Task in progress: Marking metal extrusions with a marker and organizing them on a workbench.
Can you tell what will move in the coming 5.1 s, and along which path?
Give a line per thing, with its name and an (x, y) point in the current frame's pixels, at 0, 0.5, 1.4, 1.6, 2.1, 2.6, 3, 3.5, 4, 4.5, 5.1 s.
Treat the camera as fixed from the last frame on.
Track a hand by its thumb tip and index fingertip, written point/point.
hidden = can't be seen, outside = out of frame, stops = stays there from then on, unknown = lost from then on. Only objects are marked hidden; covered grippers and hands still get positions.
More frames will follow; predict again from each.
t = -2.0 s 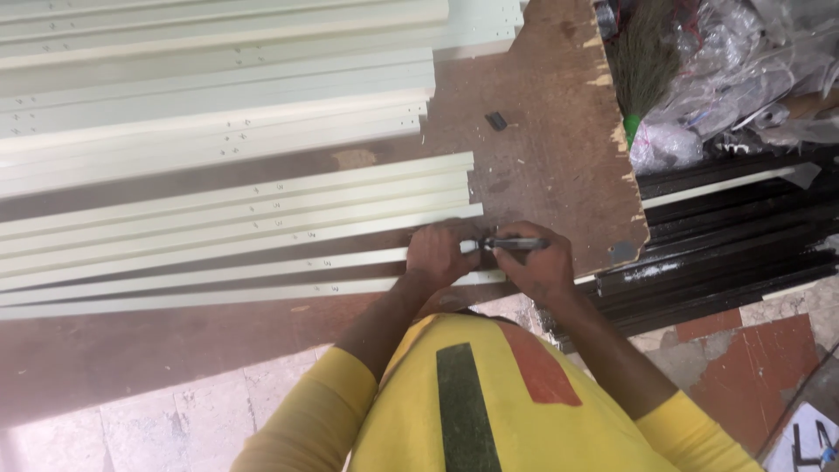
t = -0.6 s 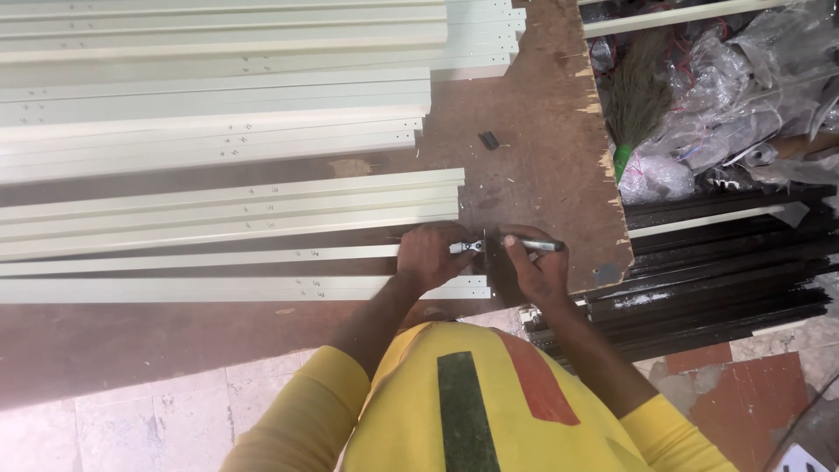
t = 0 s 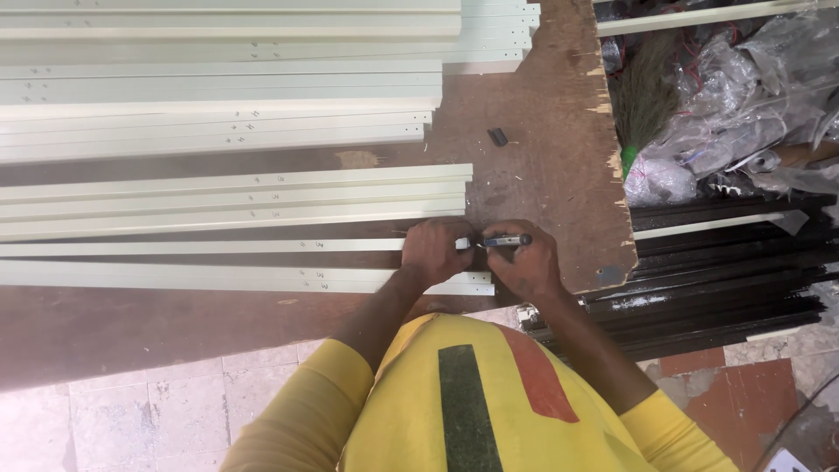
black marker pen: (505, 241) (495, 256) (501, 235) (544, 234) (518, 241) (527, 229) (542, 244) (513, 233) (544, 227) (520, 225) (541, 206)
small metal bracket template: (468, 243) (477, 247) (483, 231) (486, 233) (478, 234) (484, 233) (515, 233) (492, 223) stops
long cream metal extrusion: (243, 246) (242, 251) (261, 260) stops
long cream metal extrusion: (236, 218) (236, 218) (252, 231) (252, 234) (249, 234) (243, 233) (256, 245) stops
long cream metal extrusion: (236, 199) (236, 199) (236, 199) (236, 199) (236, 199) (236, 199) (254, 196) (264, 218) (259, 215) (256, 216) (244, 214)
left hand: (471, 250)/(472, 239) (472, 254)/(473, 235) (481, 238)/(483, 223) (482, 240)/(480, 229) (482, 240)/(480, 229) (481, 241)/(484, 226) (466, 219)/(468, 204) (488, 233)/(488, 211) (486, 227)/(486, 217) stops
right hand: (491, 249)/(491, 231) (487, 264)/(494, 235) (491, 241)/(500, 215) (519, 228)/(519, 214) (502, 243)/(503, 228) (514, 218)/(519, 204) (521, 244)/(535, 225) (503, 234)/(512, 211) (516, 222)/(518, 218) (511, 234)/(505, 216) (505, 214)/(518, 216)

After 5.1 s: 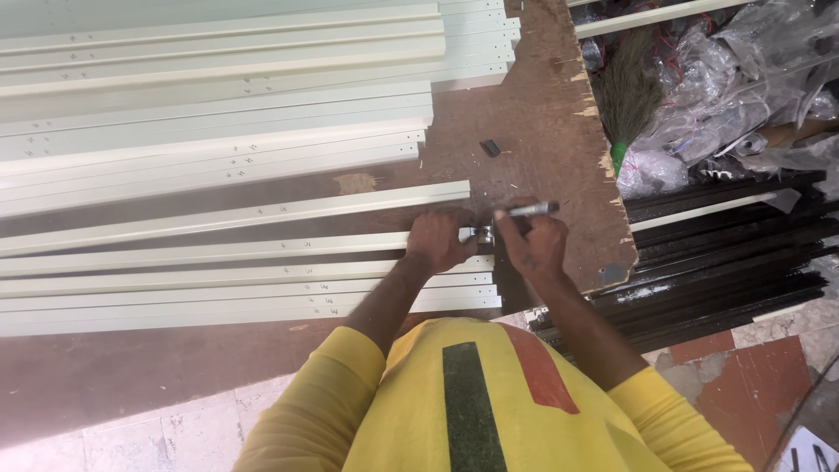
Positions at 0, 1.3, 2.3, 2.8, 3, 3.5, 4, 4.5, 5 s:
black marker pen: (528, 211) (538, 221) (517, 209) (512, 227) (531, 225) (523, 220) (508, 219) (526, 213) (498, 212)
small metal bracket template: (478, 233) (484, 222) (476, 224) (485, 226) (506, 219) (501, 217) (476, 215) (478, 214) (472, 219)
long cream metal extrusion: (236, 250) (248, 263) stops
long cream metal extrusion: (236, 218) (253, 234) (243, 231) (236, 233) (244, 231) (248, 225) (236, 224) (241, 225) (235, 227)
left hand: (473, 238)/(474, 227) (484, 229)/(482, 216) (476, 234)/(477, 216) (474, 232)/(476, 214) (462, 232)/(458, 204) (442, 226)/(454, 206) (456, 228)/(464, 203) (480, 232)/(485, 202) (474, 228)/(478, 206)
right hand: (494, 222)/(506, 223) (512, 218)/(515, 214) (493, 215)/(503, 208) (500, 228)/(508, 210) (509, 229)/(520, 212) (510, 223)/(520, 206) (496, 228)/(496, 204) (500, 212)/(502, 206) (483, 219)/(484, 206)

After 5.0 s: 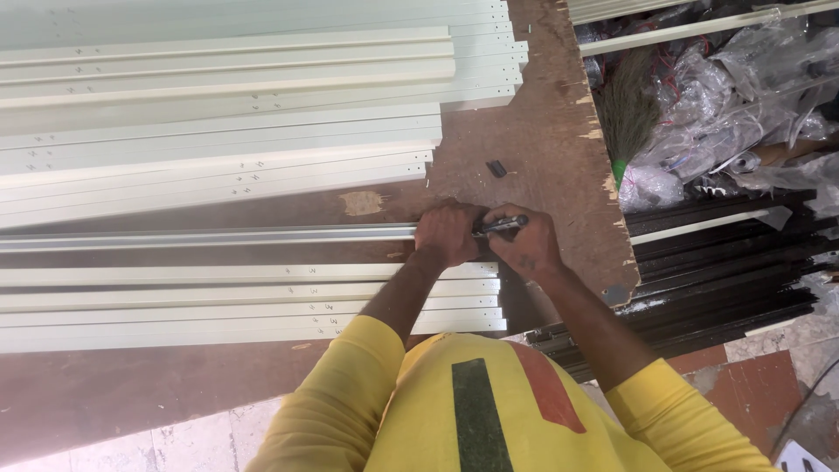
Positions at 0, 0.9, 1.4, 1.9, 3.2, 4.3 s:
black marker pen: (503, 226) (569, 237) hidden hidden (478, 255) (524, 228)
small metal bracket template: (477, 232) (543, 230) hidden hidden (450, 240) (487, 233)
long cream metal extrusion: (249, 274) (244, 261) (220, 284) (203, 301) hidden (271, 248)
long cream metal extrusion: (243, 237) (266, 206) stops
left hand: (479, 241)/(483, 218) (471, 273)/(472, 249) unknown
right hand: (489, 232)/(489, 219) (547, 241)/(564, 223) (426, 230)/(425, 199) unknown

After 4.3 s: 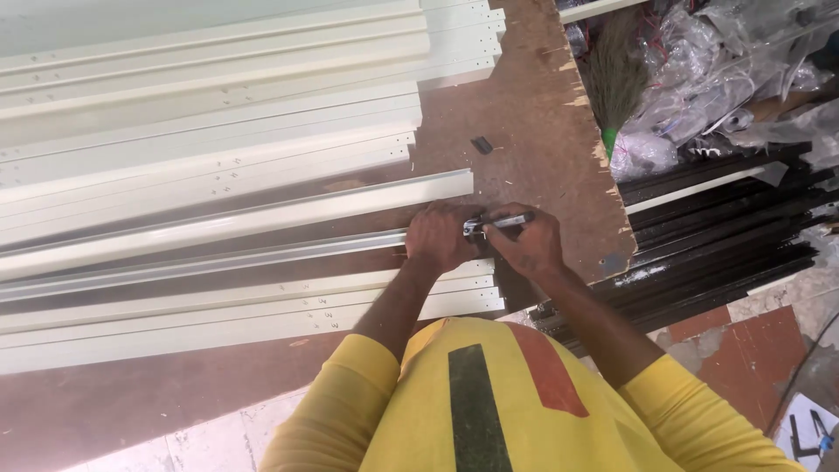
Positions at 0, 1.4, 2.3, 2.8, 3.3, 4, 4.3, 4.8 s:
black marker pen: (507, 220) (515, 217) (531, 229) (514, 232) (524, 231) (530, 238) (519, 235) (494, 241)
small metal bracket template: (471, 227) (473, 227) (510, 233) (490, 239) (470, 237) (470, 241) (468, 241) (464, 245)
long cream metal extrusion: (249, 296) (249, 296) (238, 275) (234, 271) (237, 272) (235, 277) stops
long cream metal extrusion: (243, 261) (232, 262) (231, 244) stops
left hand: (479, 241)/(479, 211) (479, 246)/(477, 211) (469, 254)/(456, 222) (443, 252)/(452, 234) (482, 261)/(476, 223) (476, 259)/(475, 226) (474, 264)/(474, 226) (464, 260)/(474, 229)
right hand: (489, 228)/(494, 216) (506, 219)/(504, 201) (513, 243)/(526, 227) (498, 247)/(508, 229) (499, 238)/(502, 227) (514, 231)/(507, 218) (498, 232)/(495, 230) (483, 249)/(483, 233)

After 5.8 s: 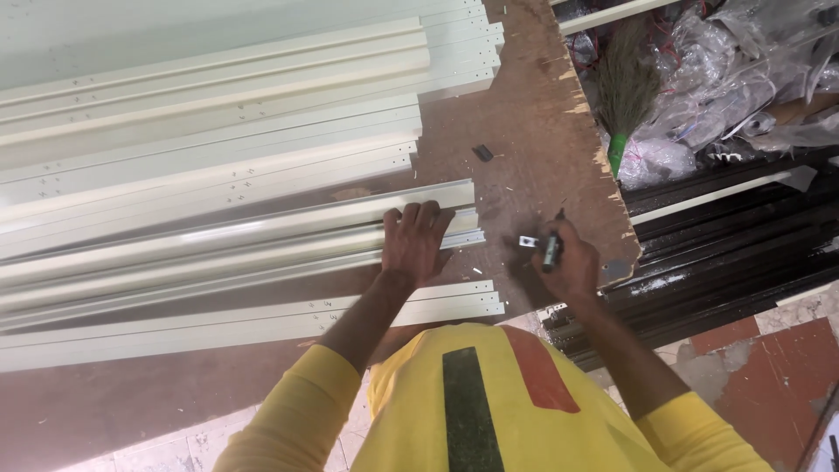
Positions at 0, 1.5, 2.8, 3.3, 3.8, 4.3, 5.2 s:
black marker pen: (553, 245) (551, 247) (497, 252) (521, 245) (492, 251) (495, 251) (543, 240)
small metal bracket template: (528, 243) (524, 241) (472, 252) (469, 252) (466, 257) (469, 254) (514, 237)
long cream metal extrusion: (249, 313) (256, 310) (253, 290) (252, 294) (246, 297) (248, 295) (241, 277)
long cream metal extrusion: (243, 279) (239, 263) stops
left hand: (446, 253)/(447, 211) (457, 279)/(455, 245) (452, 266)/(456, 245) (477, 268)/(475, 235) (466, 263)/(477, 237) (466, 266)/(473, 233) (455, 269)/(447, 253)
right hand: (535, 252)/(546, 230) (533, 250)/(545, 235) (494, 265)/(492, 238) (496, 246)/(496, 239) (481, 260)/(478, 243) (490, 252)/(489, 235) (521, 246)/(533, 233)

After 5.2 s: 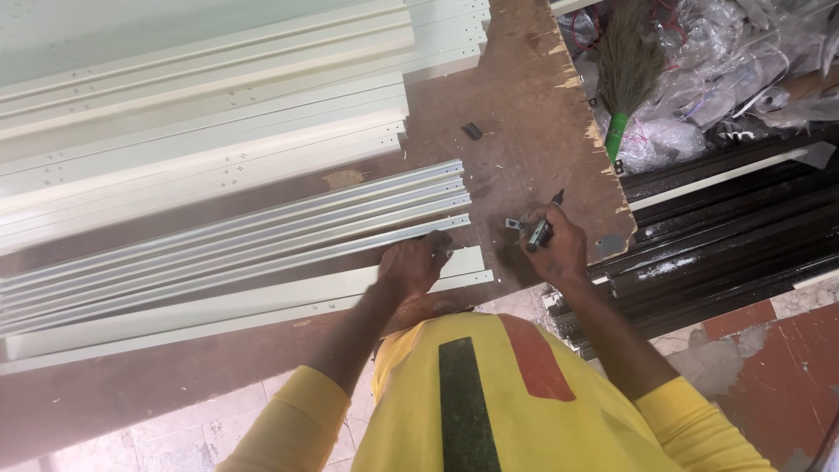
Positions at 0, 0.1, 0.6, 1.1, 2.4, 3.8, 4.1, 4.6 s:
black marker pen: (543, 227) (539, 225) (508, 231) (490, 237) (477, 238) (513, 255) (494, 258) (507, 253)
small metal bracket template: (514, 224) (510, 224) (486, 234) (459, 240) (457, 242) (491, 256) (464, 261) (465, 260)
long cream metal extrusion: (249, 323) (249, 323) (249, 323) (249, 323) (249, 323) (255, 305) stops
long cream metal extrusion: (249, 303) (249, 301) (249, 285) (248, 287) (247, 290) (248, 273) stops
left hand: (453, 257)/(447, 241) (454, 269)/(446, 239) (429, 260)/(441, 238) (470, 254)/(463, 220) (455, 250)/(462, 227) (436, 275)/(446, 257) (460, 276)/(461, 243) (474, 275)/(471, 243)
right hand: (521, 233)/(533, 219) (519, 234)/(529, 219) (498, 242)/(501, 227) (480, 256)/(476, 229) (467, 246)/(466, 227) (503, 264)/(507, 242) (487, 270)/(487, 247) (488, 256)/(488, 246)

